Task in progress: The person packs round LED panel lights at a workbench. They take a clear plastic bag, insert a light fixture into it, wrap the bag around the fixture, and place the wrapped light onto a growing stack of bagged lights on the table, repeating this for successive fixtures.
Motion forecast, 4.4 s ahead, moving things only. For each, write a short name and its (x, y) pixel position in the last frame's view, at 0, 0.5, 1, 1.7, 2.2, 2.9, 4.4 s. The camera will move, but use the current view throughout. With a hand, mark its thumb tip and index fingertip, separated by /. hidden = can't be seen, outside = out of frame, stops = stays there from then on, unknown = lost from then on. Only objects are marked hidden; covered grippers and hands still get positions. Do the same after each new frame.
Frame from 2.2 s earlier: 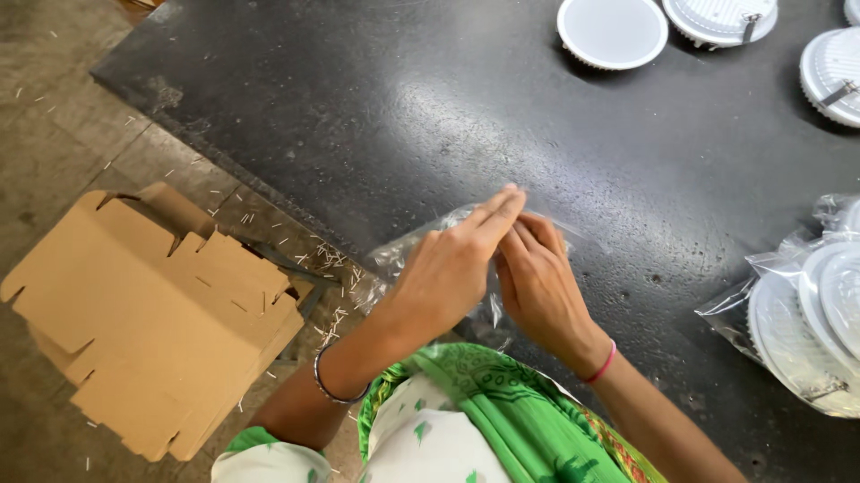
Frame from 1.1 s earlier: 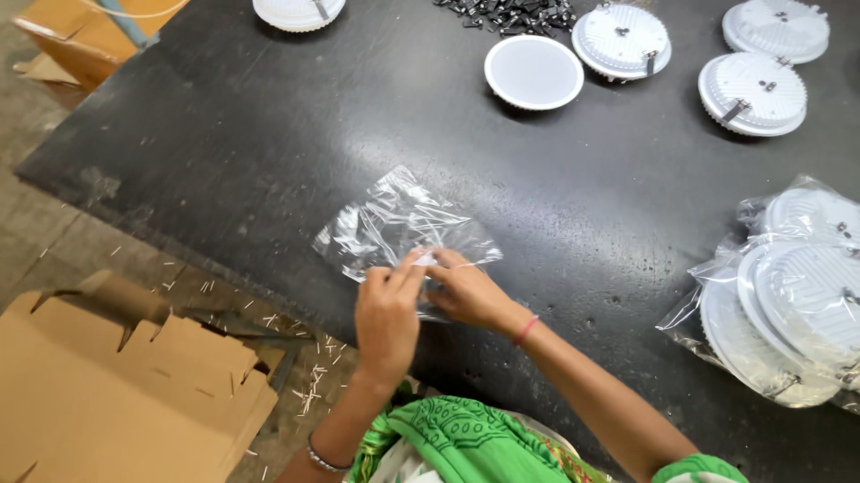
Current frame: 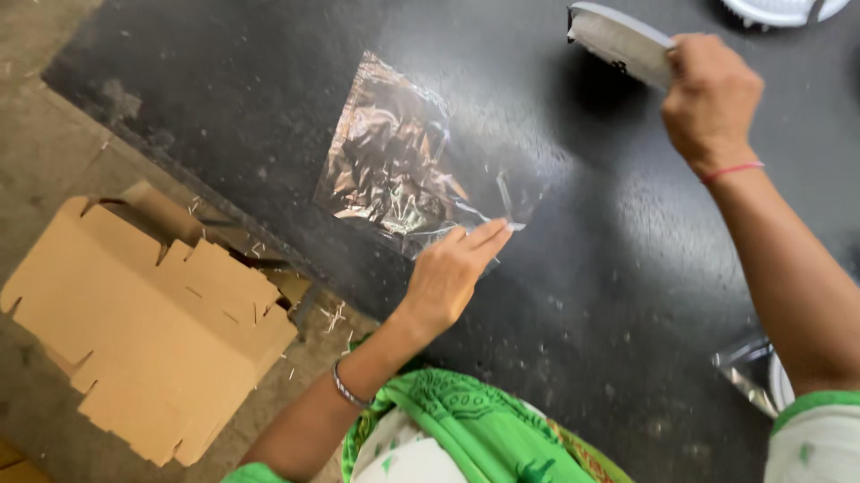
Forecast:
round white LED panel light: (625, 44) (635, 358) (575, 315) (557, 275) (549, 286) (495, 249) (530, 393)
clear plastic bag: (423, 161) (477, 220) (480, 218) (520, 180) (503, 230) (496, 253) (530, 371)
left hand: (471, 263)/(505, 228) (511, 290)/(550, 251) (488, 317)/(538, 265) (493, 305)/(545, 263) (536, 324)/(599, 292) (445, 322)/(476, 265) (543, 290)/(530, 276)
right hand: (687, 65)/(679, 66) (718, 316)/(694, 314) (646, 280)/(618, 280) (626, 293)/(615, 278) (620, 305)/(611, 286) (552, 271)/(551, 246) (554, 295)/(560, 308)

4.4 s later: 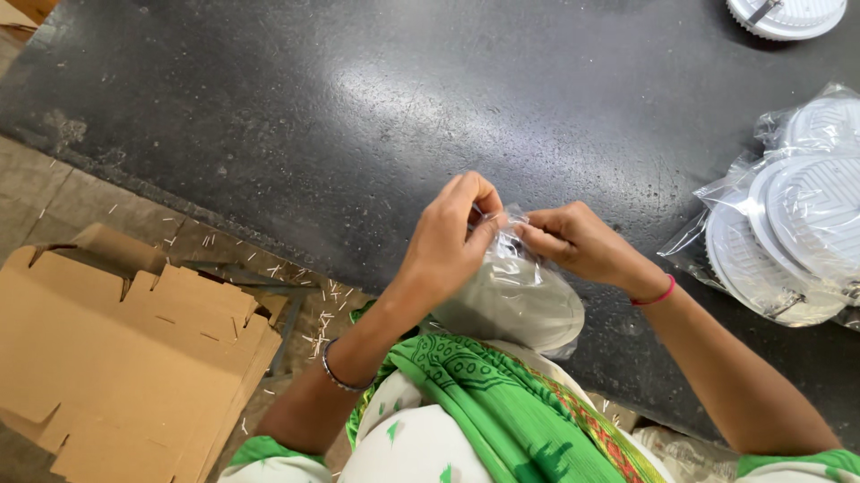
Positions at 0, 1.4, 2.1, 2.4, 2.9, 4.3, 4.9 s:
round white LED panel light: (511, 298) (543, 281) outside outside stops
clear plastic bag: (508, 284) (545, 279) outside outside stops
clear plastic bag: hidden hidden hidden outside outside (491, 218) (243, 185)
clear plastic bag: hidden hidden hidden hidden hidden (667, 286) (519, 301)
left hand: (505, 212)/(491, 204) (477, 219)/(494, 189) (619, 305)/(632, 297) (707, 360)/(720, 353) outside (367, 141)/(372, 186) (133, 164)/(163, 189)
right hand: (519, 231)/(528, 246) (566, 254)/(570, 243) outside outside outside (742, 298)/(735, 301) (613, 323)/(624, 305)

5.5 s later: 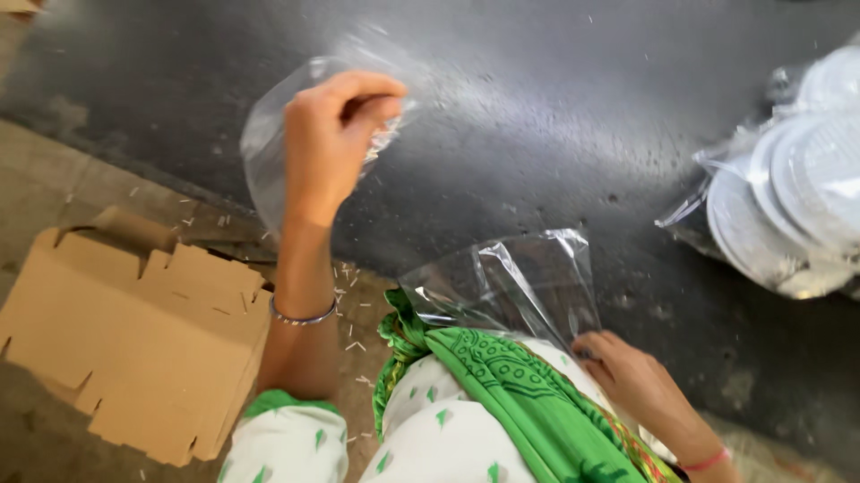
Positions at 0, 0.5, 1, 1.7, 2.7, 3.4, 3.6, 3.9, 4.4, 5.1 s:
round white LED panel light: outside outside outside outside outside outside outside outside outside (625, 3)
clear plastic bag: (316, 134) (474, 185) (478, 192) (488, 172) (437, 130) (401, 160) (392, 133) (387, 149) (401, 199) (410, 174)
left hand: (394, 104)/(392, 92) (510, 109)/(508, 114) (391, 123)/(385, 129) (390, 113)/(395, 121) (459, 179)/(460, 169) (460, 223)/(470, 189) (438, 227)/(452, 187) (398, 168)/(391, 134) (434, 235)/(450, 193) (448, 196)/(462, 143)
right hand: (583, 366)/(576, 348) (523, 174)/(531, 117) (575, 94)/(565, 113) (558, 55)/(551, 64) (487, 196)/(477, 178) (425, 190)/(419, 136) (402, 176)/(423, 96) (437, 219)/(421, 201) outside (624, 55)/(622, 63)

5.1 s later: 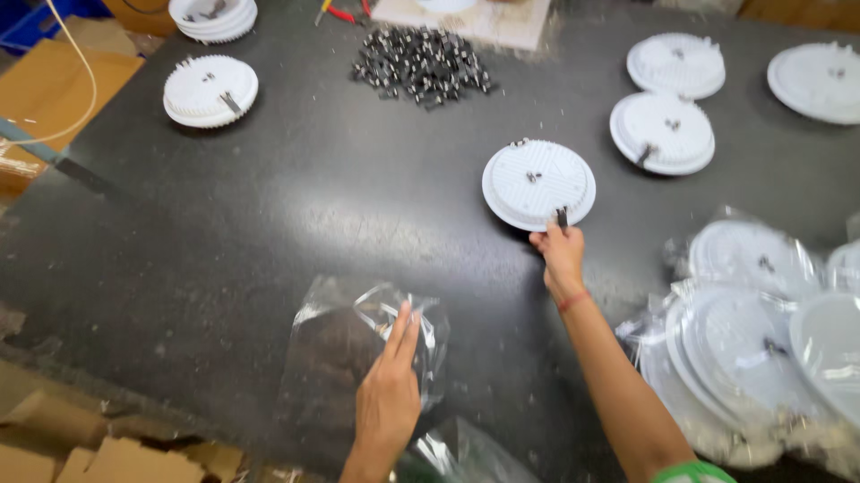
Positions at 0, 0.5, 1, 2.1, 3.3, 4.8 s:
round white LED panel light: (539, 184) (557, 356) (501, 385) (452, 393) (415, 402) outside
round white LED panel light: hidden (561, 287) (561, 329) stops
clear plastic bag: (363, 352) (362, 376) (356, 377) (388, 423) (425, 371) outside
left hand: (403, 369)/(412, 316) (389, 356)/(411, 308) (409, 352)/(427, 307) (501, 409)/(521, 342) (415, 355)/(404, 324) (436, 386)/(427, 359)
right hand: (549, 214)/(549, 219) (611, 386)/(602, 376) (563, 368)/(556, 348) (518, 374)/(515, 356) (627, 256)/(640, 230) (462, 395)/(461, 387)

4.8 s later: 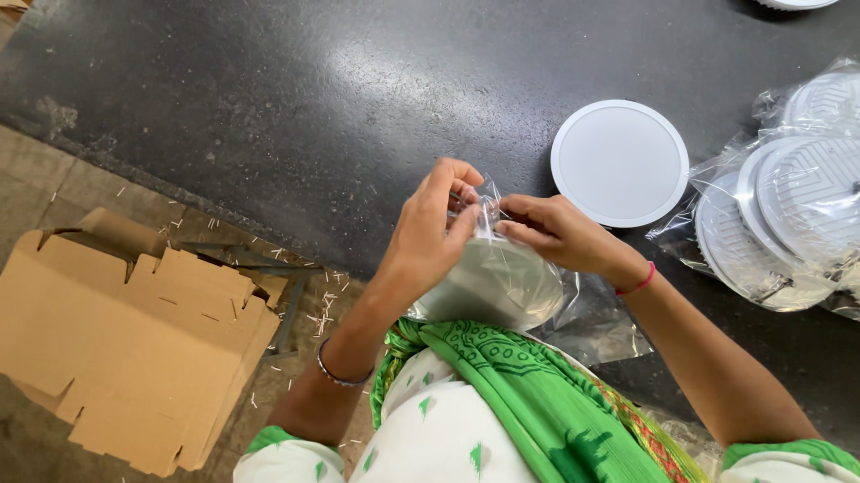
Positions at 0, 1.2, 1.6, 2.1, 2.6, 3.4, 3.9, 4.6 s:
round white LED panel light: (486, 282) (484, 283) (568, 286) outside outside stops
clear plastic bag: (486, 268) (486, 281) (569, 284) outside outside stops
clear plastic bag: (591, 322) (591, 322) (591, 322) (591, 322) (541, 340) (500, 296) (509, 278) (448, 180)
left hand: (482, 206)/(477, 179) (456, 236)/(469, 235) (449, 225)/(450, 189) (489, 254)/(486, 207) (525, 358)/(544, 307) (449, 231)/(451, 220) (420, 199)/(429, 219) (400, 163)/(408, 153)
right hand: (502, 228)/(500, 224) (488, 232)/(493, 232) (523, 277)/(531, 256) outside (665, 358)/(677, 294) (574, 284)/(570, 278) (589, 218)/(576, 225) (520, 132)/(485, 89)

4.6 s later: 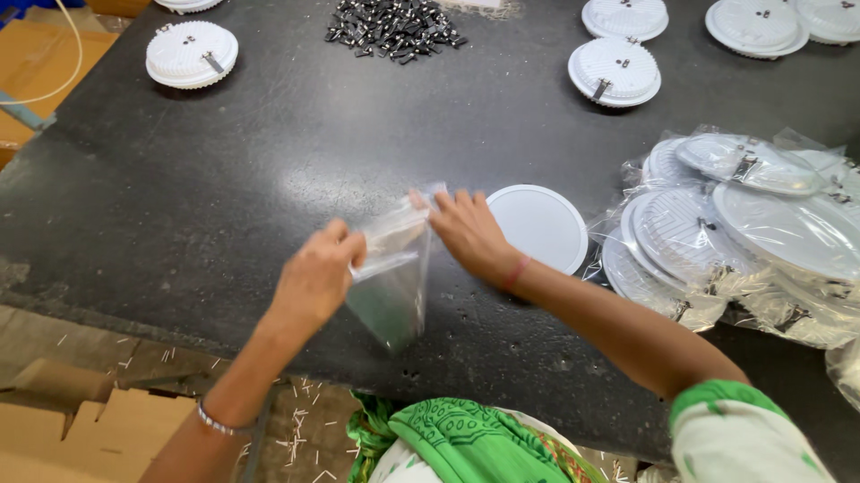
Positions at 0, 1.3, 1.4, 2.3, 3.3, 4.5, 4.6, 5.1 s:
round white LED panel light: (535, 232) (508, 281) (487, 302) (411, 307) (465, 317) (497, 248) (488, 252) (474, 247)
clear plastic bag: (394, 268) (343, 280) (346, 291) (316, 375) (369, 291) (499, 261) (487, 269) (479, 264)
left hand: (348, 261)/(354, 251) (406, 275)/(409, 236) (409, 285)/(412, 245) (356, 272)/(340, 254) (488, 248)/(486, 249) (456, 319)/(452, 331) (441, 339)/(435, 343) (463, 304)/(487, 284)
right hand: (449, 219)/(412, 190) (569, 247)/(550, 249) (542, 265)/(524, 263) (467, 287)/(454, 288) (522, 316)/(509, 310) (533, 288)/(528, 278) (525, 289)/(518, 285) (512, 286)/(503, 276)

